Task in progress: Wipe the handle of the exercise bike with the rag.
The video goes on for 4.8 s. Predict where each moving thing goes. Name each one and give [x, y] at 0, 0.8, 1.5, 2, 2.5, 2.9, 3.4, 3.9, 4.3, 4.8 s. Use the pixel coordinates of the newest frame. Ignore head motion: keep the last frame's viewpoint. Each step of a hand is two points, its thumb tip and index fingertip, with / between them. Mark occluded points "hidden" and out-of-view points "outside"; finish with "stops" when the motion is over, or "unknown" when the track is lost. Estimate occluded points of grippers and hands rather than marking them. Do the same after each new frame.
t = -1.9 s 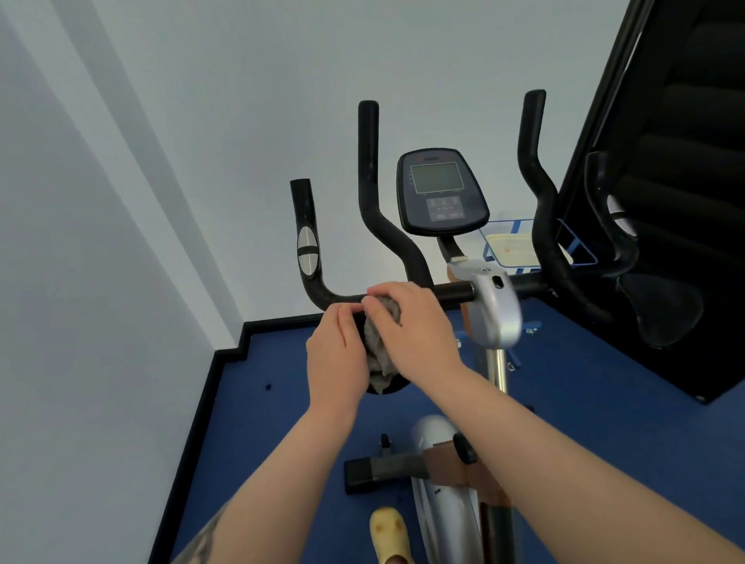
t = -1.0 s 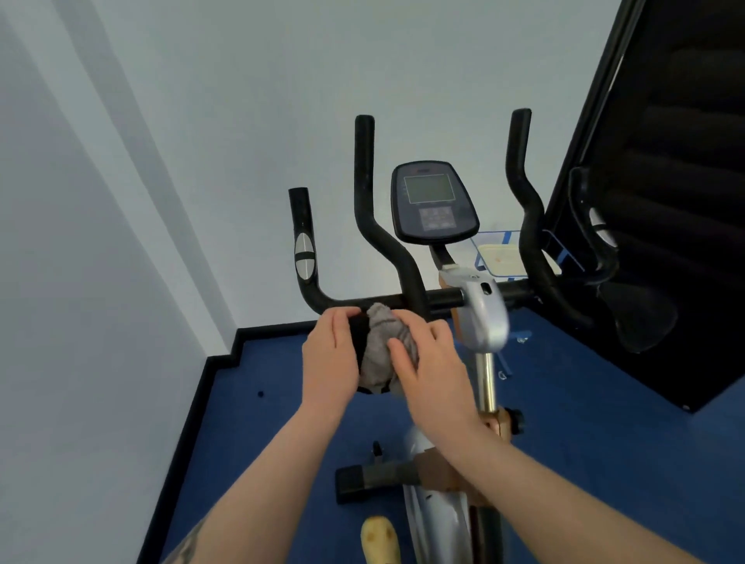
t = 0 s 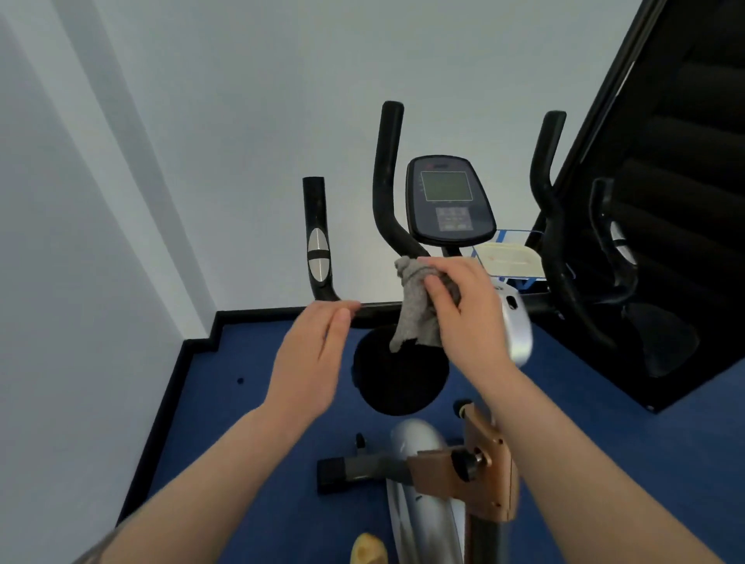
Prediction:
gray rag: [419, 302] [364, 324] [324, 315] [313, 281] [309, 233] [311, 204] [308, 205] [317, 251] [338, 313] [358, 321]
left hand: [341, 309]/[362, 301] [332, 280]/[353, 276] [298, 227]/[320, 236] [302, 207]/[329, 173] [297, 188]/[320, 161] [292, 178]/[319, 173] [286, 176]/[313, 174] [294, 201]/[310, 172] [314, 245]/[344, 236] [344, 237]/[324, 256]
right hand: [429, 277]/[417, 264] [350, 311]/[349, 307] [319, 296]/[339, 303] [298, 304]/[321, 268] [298, 225]/[332, 218] [312, 188]/[328, 197] [304, 197]/[324, 192] [309, 229]/[329, 239] [329, 303]/[341, 296] [341, 321]/[353, 313]

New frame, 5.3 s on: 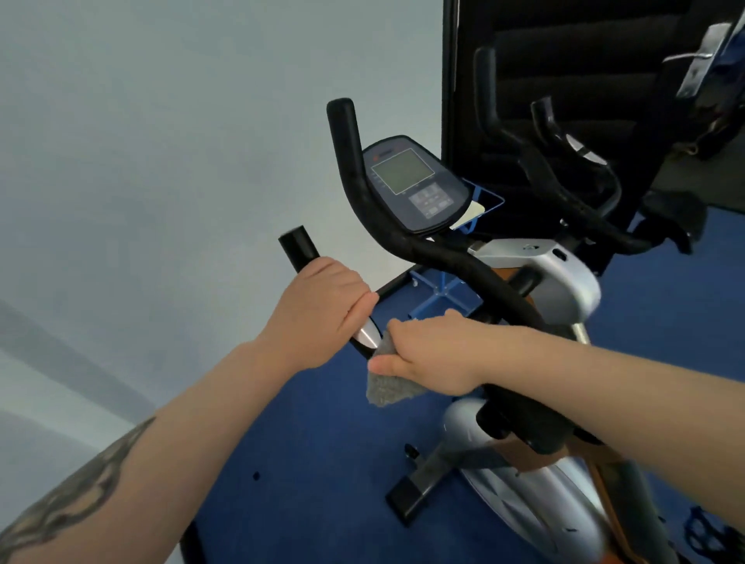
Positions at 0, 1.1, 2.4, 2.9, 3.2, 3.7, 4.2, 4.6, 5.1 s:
gray rag: [391, 374] [313, 284] [313, 278] [309, 261] [308, 263] [325, 292] [311, 268] [313, 276] [310, 270]
left hand: [369, 286]/[354, 312] [310, 222]/[327, 240] [284, 206]/[336, 206] [290, 205]/[332, 202] [292, 211]/[331, 205] [291, 219]/[329, 217] stops
right hand: [376, 365]/[390, 361] [289, 268]/[330, 270] [286, 283]/[317, 266] [282, 263]/[305, 237] [280, 263]/[299, 234] [315, 269]/[323, 281] [282, 257]/[303, 230] [287, 273]/[311, 254] [283, 261]/[305, 234]

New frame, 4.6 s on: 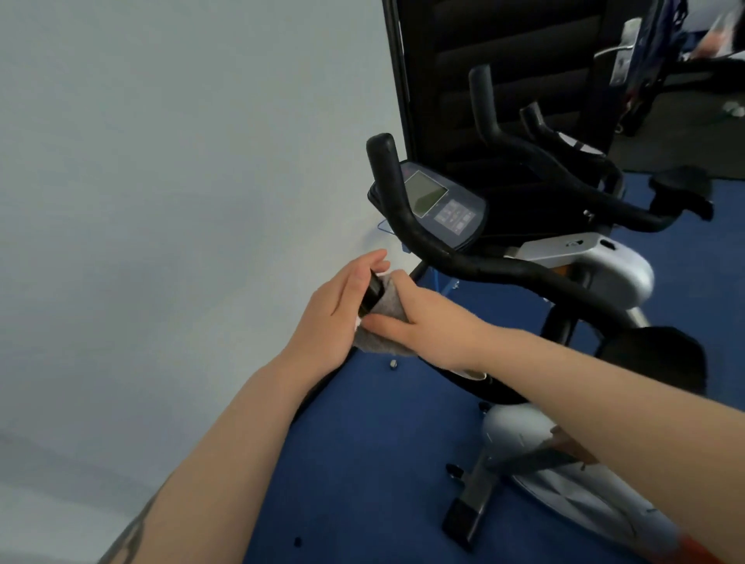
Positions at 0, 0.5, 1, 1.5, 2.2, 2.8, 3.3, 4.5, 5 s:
gray rag: [384, 317] [378, 312] [441, 364] [453, 381] [456, 375] [461, 378] [468, 382] [542, 256] [518, 266]
left hand: [359, 265]/[388, 253] [359, 265]/[389, 249] [375, 278]/[377, 253] [424, 319]/[422, 322] [425, 301]/[417, 329] [421, 310]/[430, 329] [418, 311]/[427, 333] [454, 309]/[466, 326] [471, 277]/[482, 252]
right hand: [361, 321]/[372, 296] [352, 309]/[360, 276] [426, 352]/[439, 344] [477, 339]/[479, 351] [485, 336]/[476, 363] [489, 343]/[478, 359] [455, 359]/[480, 363] [548, 225]/[544, 253] [515, 263]/[491, 250]

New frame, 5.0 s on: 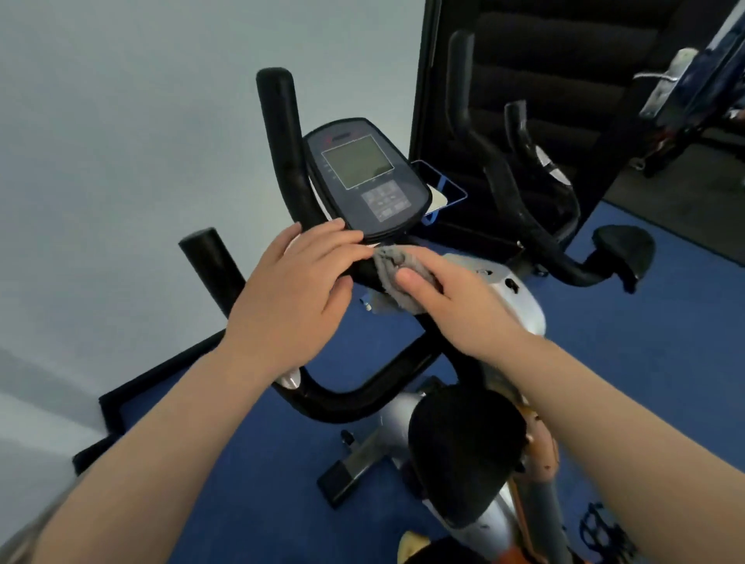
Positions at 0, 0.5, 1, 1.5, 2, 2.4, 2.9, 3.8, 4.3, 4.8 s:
gray rag: [402, 279] [404, 285] [370, 266] [320, 198] [319, 232] [323, 239] [353, 263] [346, 249] [349, 254] [377, 264]
left hand: [341, 274]/[368, 251] [331, 264]/[346, 238] [312, 256]/[306, 200] [274, 263]/[292, 230] [249, 281]/[218, 204] [252, 277]/[159, 243] [247, 274]/[221, 267] [246, 272]/[221, 263] [248, 273]/[219, 264] [272, 294]/[269, 242]
right hand: [396, 275]/[383, 252] [410, 308]/[390, 259] [366, 262]/[348, 239] [312, 196]/[293, 148] [323, 242]/[303, 206] [333, 247]/[314, 231] [350, 253]/[341, 248] [331, 239]/[348, 251] [339, 250]/[345, 259] [366, 256]/[365, 269]

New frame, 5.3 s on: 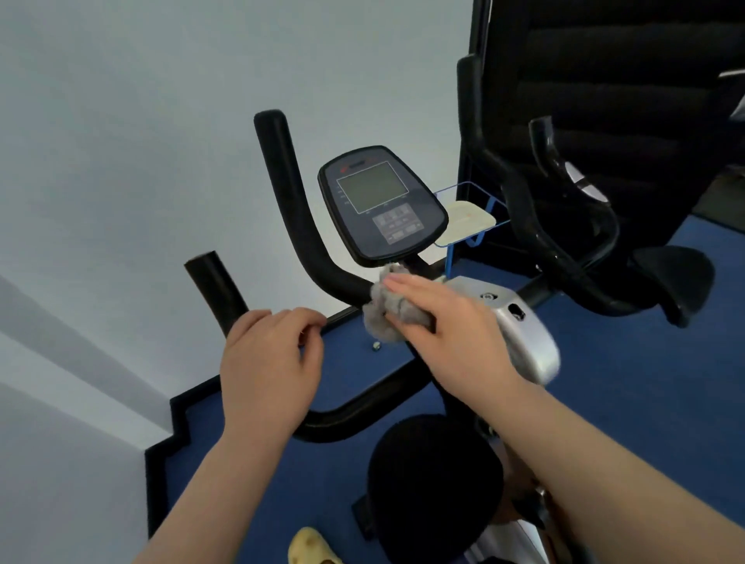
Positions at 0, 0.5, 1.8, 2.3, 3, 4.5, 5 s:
gray rag: [393, 305] [428, 345] [364, 293] [310, 248] [284, 126] [304, 199] [299, 163]
left hand: [310, 329]/[325, 326] [306, 326]/[323, 322] [303, 327]/[319, 317] [240, 171]/[266, 110] [251, 182]/[256, 117] [246, 187]/[253, 114] [256, 196]/[256, 112]
right hand: [391, 314]/[376, 277] [426, 362]/[410, 322] [354, 296]/[349, 279] [301, 250]/[304, 257] [268, 122]/[264, 123] [292, 206]/[302, 212] [279, 165]/[287, 145]

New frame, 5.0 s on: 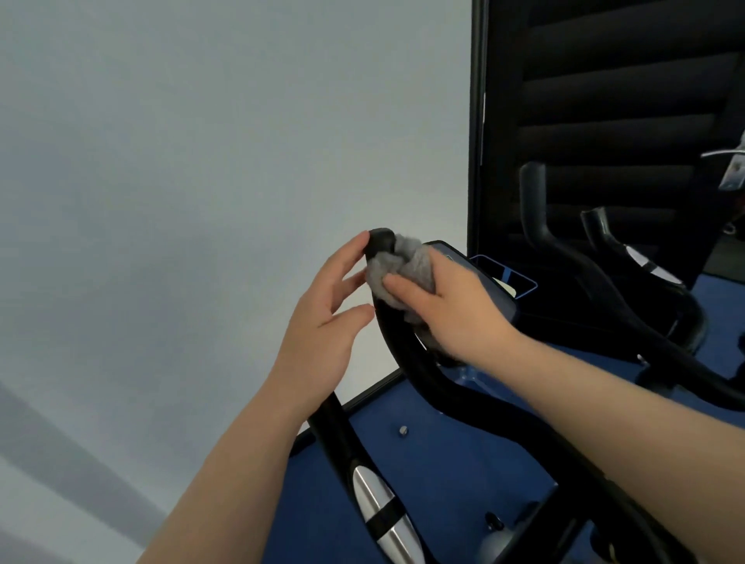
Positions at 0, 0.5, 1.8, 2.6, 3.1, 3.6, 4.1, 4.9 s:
gray rag: [400, 274] [387, 253] [420, 326] [465, 387] [475, 375] [465, 397] [493, 452] [459, 457]
left hand: [362, 312]/[371, 233] [357, 331]/[369, 234] [355, 411]/[344, 345] [410, 490]/[339, 422] [392, 495]/[325, 435] [393, 495]/[326, 435] [464, 420]/[464, 419] [335, 468]/[334, 473]
right hand: [383, 278]/[385, 257] [368, 275]/[374, 234] [404, 328]/[396, 321] [451, 410]/[445, 388] [451, 380]/[459, 322] [453, 405]/[470, 393] [482, 522]/[460, 427] [447, 356]/[450, 394]

